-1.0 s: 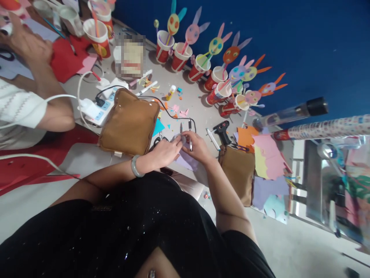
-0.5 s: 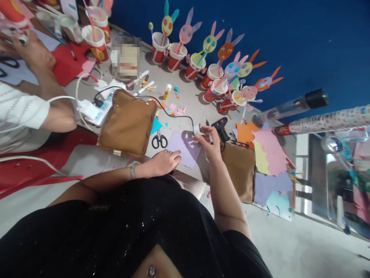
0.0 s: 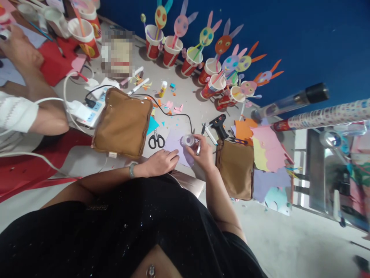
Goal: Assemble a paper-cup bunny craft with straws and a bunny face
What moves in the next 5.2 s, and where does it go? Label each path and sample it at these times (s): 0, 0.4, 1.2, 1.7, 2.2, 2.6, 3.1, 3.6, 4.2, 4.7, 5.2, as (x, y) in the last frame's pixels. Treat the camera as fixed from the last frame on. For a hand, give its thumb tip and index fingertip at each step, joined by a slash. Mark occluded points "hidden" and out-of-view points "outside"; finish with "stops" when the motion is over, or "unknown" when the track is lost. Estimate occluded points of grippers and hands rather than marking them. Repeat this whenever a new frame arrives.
white marker pen with black tip: (199, 146) (196, 146) (198, 147) (206, 154) (198, 147) (199, 148) (200, 149) (200, 149) (199, 150) (198, 148) (194, 148)
left hand: (175, 161)/(176, 158) (176, 161)/(176, 158) (175, 161)/(175, 158) (175, 162)/(176, 158) (177, 165)/(177, 159) (176, 164)/(177, 160) (172, 161)/(177, 162) (171, 160)/(177, 161) (174, 162)/(176, 159) (182, 159)/(185, 145) (183, 157)/(188, 141)
right hand: (186, 147)/(191, 137) (185, 147)/(189, 137) (186, 149)/(191, 136) (194, 151)/(199, 142) (183, 147)/(192, 137) (184, 147)/(193, 137) (184, 149)/(193, 138) (184, 149)/(194, 138) (184, 147)/(193, 140) stops

